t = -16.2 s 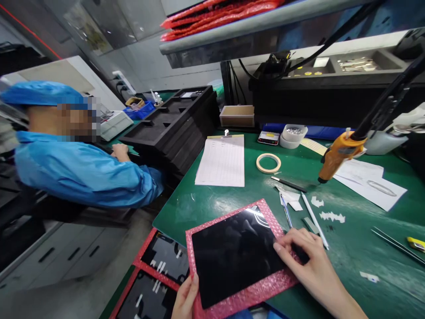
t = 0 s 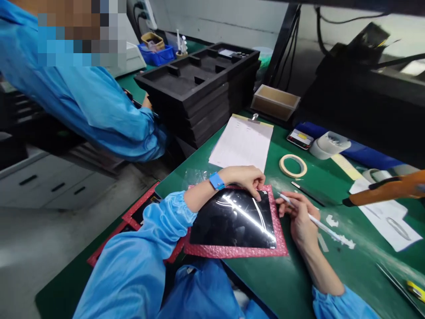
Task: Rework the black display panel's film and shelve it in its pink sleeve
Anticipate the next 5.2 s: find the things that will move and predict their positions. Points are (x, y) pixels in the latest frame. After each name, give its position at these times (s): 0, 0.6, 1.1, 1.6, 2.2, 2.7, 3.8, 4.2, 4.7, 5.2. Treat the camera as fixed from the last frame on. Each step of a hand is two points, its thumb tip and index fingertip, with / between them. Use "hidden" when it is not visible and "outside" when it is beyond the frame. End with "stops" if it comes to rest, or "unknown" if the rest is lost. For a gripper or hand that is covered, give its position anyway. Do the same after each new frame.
white pen: (311, 218) (307, 190) (308, 191) (301, 193) stops
left hand: (258, 206)/(255, 190) (267, 197)/(255, 191) (267, 204)/(256, 192) (266, 207)/(255, 191) stops
right hand: (286, 192)/(281, 194) (270, 176)/(282, 187) (276, 173)/(282, 185) (266, 184)/(276, 196) stops

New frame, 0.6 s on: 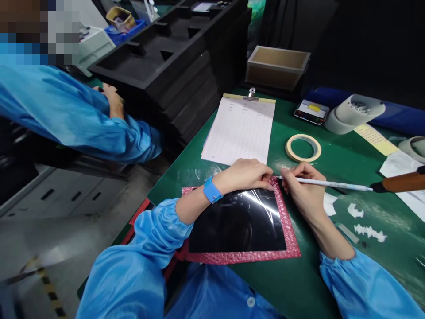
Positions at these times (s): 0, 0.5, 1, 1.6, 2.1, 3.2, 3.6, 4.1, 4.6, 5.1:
white pen: (327, 183) (329, 185) (318, 186) stops
left hand: (275, 190)/(260, 185) (276, 198)/(261, 185) (274, 202)/(259, 184) stops
right hand: (275, 167)/(293, 178) (282, 164)/(292, 175) (271, 176)/(285, 189) (271, 178)/(283, 189) stops

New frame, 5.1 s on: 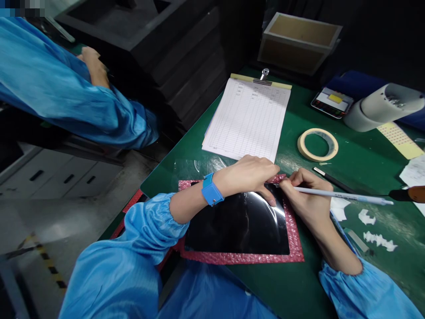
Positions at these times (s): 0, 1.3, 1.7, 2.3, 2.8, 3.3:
black display panel with pink bubble sleeve: (237, 222) (238, 222) (239, 221) (238, 224) (255, 236) (268, 250)
white pen: (337, 194) (310, 203) (319, 206) stops
left hand: (277, 201)/(265, 182) (268, 199)/(256, 173) (267, 204)/(255, 182) (274, 208)/(255, 181) (317, 213)/(277, 185) (325, 222)/(301, 196)
right hand: (283, 178)/(296, 192) (301, 175)/(296, 166) (316, 240)/(316, 227) (276, 243)/(283, 233) (342, 259)/(317, 230) (411, 271)/(346, 226)

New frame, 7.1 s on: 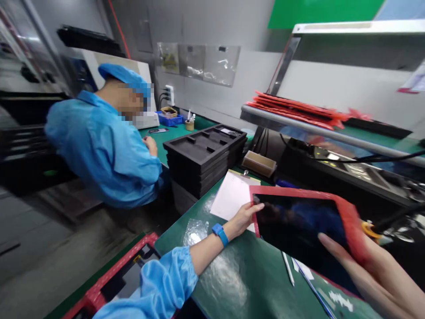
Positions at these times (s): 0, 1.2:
black display panel with pink bubble sleeve: (304, 230) (294, 67)
left hand: (268, 205)/(267, 206) (265, 218)/(263, 207)
right hand: (311, 230)/(301, 210) (314, 51)/(315, 56)

